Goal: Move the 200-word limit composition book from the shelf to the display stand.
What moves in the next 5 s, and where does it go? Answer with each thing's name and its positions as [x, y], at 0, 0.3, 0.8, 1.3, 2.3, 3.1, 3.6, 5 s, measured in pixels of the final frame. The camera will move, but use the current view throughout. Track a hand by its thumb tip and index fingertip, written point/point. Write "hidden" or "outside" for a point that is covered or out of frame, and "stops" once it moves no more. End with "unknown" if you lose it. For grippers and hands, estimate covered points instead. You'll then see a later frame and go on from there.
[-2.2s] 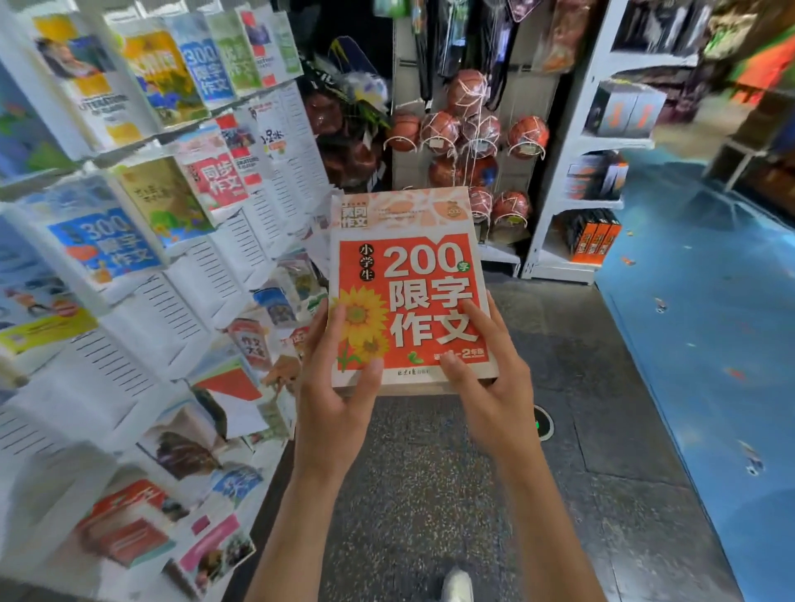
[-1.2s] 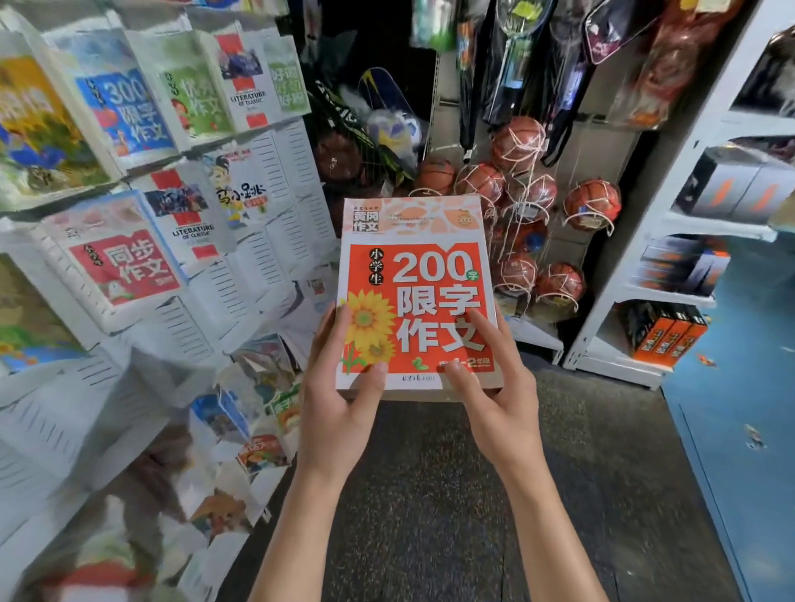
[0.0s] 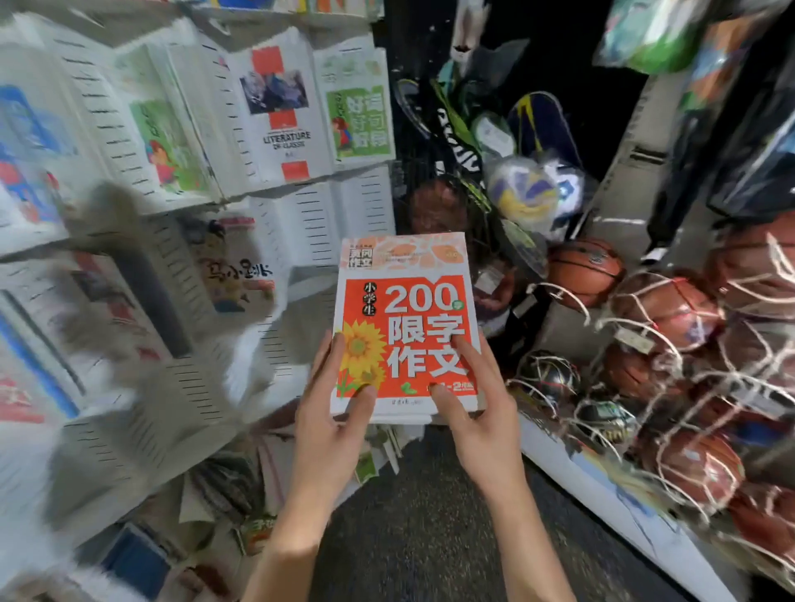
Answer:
orange 200-word composition books: [405, 324] [373, 276] [332, 231] [325, 228] [318, 229] [319, 235] [321, 225] [312, 210]
left hand: [373, 383]/[343, 332] [354, 321]/[325, 288] [328, 265]/[304, 246] [327, 261]/[298, 247] [318, 242]/[306, 241] [313, 235]/[306, 226] [321, 221]/[309, 215] [304, 246]/[276, 221]
right hand: [435, 382]/[453, 337] [399, 312]/[409, 282] [351, 256]/[356, 237] [348, 248]/[351, 227] [336, 253]/[347, 227] [335, 255]/[344, 229] [336, 239]/[344, 209] [340, 237]/[336, 212]

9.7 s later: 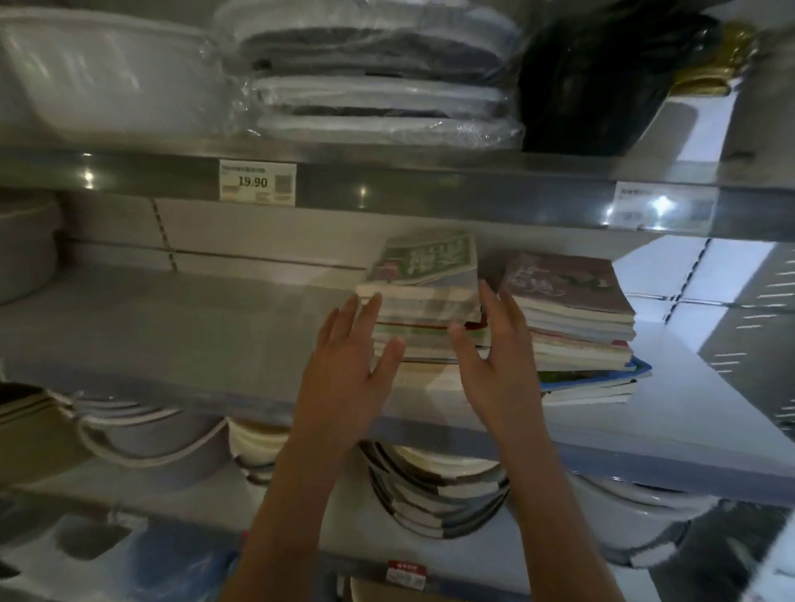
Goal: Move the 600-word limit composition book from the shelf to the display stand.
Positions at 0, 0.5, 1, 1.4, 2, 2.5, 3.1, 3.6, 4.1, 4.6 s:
green 600-word composition books: [422, 267] [426, 268] [424, 275] [416, 292] [411, 305] [429, 375] outside hidden hidden hidden
left hand: [406, 330]/[376, 290] [390, 279]/[391, 270] [393, 288]/[393, 279] [385, 314]/[370, 285] [365, 343]/[355, 300] [370, 450]/[357, 377] unknown
right hand: [454, 319]/[480, 281] [427, 284]/[442, 281] [431, 292]/[447, 283] [422, 320]/[450, 302] [416, 353]/[449, 321] [431, 466]/[476, 410] unknown

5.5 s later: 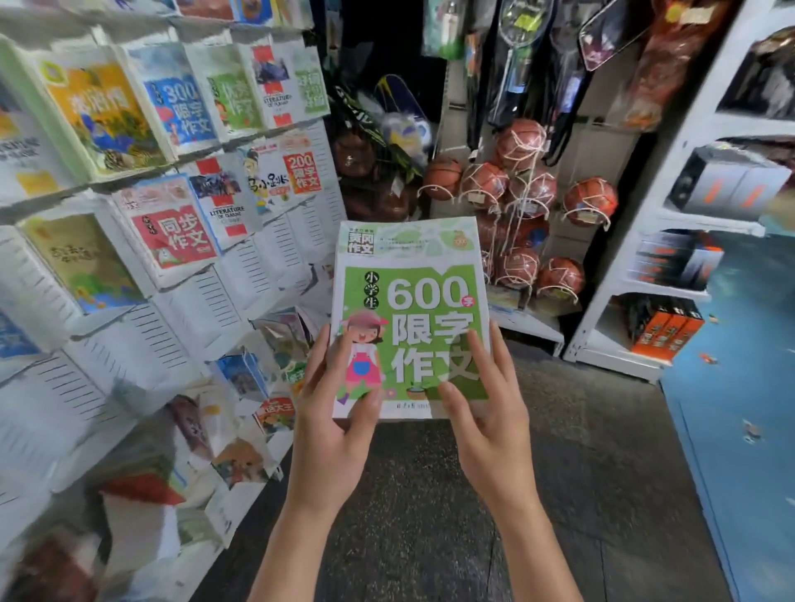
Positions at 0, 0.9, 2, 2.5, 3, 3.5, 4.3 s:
green 600-word composition books: [410, 318] [397, 171] [367, 128] [351, 134] [341, 138] [336, 143] [333, 142]
left hand: [379, 380]/[352, 327] [380, 201]/[372, 176] [360, 148]/[353, 130] [349, 149]/[338, 140] [342, 165]/[333, 148] [340, 163]/[330, 146] [334, 147]/[328, 144]
right hand: [445, 383]/[467, 326] [412, 202]/[423, 180] [378, 143]/[380, 131] [363, 148]/[362, 134] [353, 143]/[349, 138] [347, 155]/[344, 143] [342, 159]/[339, 149]

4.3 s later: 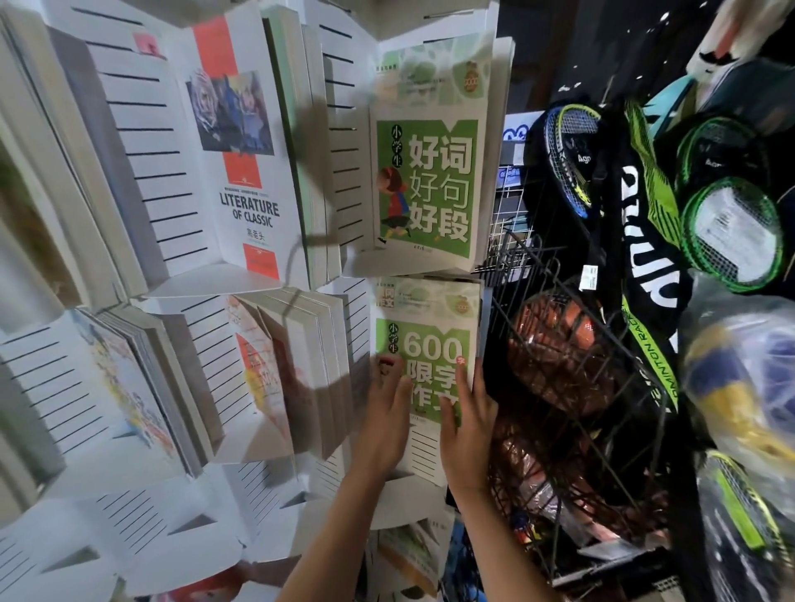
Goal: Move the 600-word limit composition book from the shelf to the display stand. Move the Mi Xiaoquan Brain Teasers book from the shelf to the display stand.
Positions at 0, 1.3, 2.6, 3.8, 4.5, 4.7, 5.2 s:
left hand: [412, 371]/[414, 348] [424, 354]/[418, 327] [314, 458]/[299, 385] unknown
right hand: [442, 396]/[461, 362] [438, 384]/[478, 342] [384, 430]/[384, 370] unknown

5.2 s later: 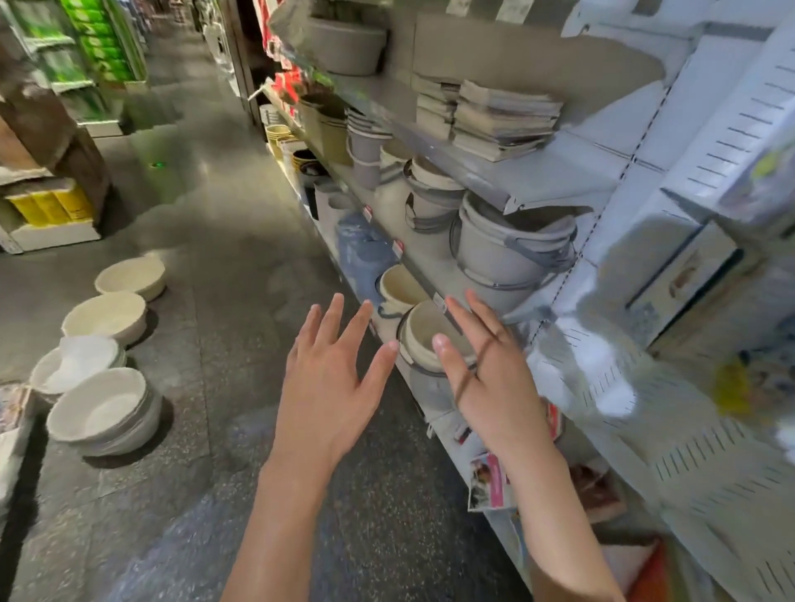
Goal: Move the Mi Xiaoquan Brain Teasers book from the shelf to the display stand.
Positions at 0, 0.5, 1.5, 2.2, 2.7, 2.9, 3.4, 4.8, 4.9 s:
blue Mi Xiaoquan Brain Teasers books: [436, 86] [436, 86] [436, 86] [436, 86] [442, 73] [443, 76] [433, 78] [398, 90] [394, 89]
left hand: [392, 340]/[368, 295] [352, 178]/[343, 165] [337, 93]/[346, 94] [399, 75]/[408, 78] [427, 76]/[433, 72] [429, 79]/[437, 78] [419, 81]/[424, 81] [380, 93]/[395, 89] [378, 98]/[390, 89]
right hand: [435, 332]/[444, 291] [381, 176]/[388, 169] [354, 94]/[372, 96] [414, 81]/[432, 81] [433, 76]/[456, 80] [434, 78]/[457, 83] [425, 85]/[441, 85] [387, 99]/[401, 86] [381, 96]/[393, 81]

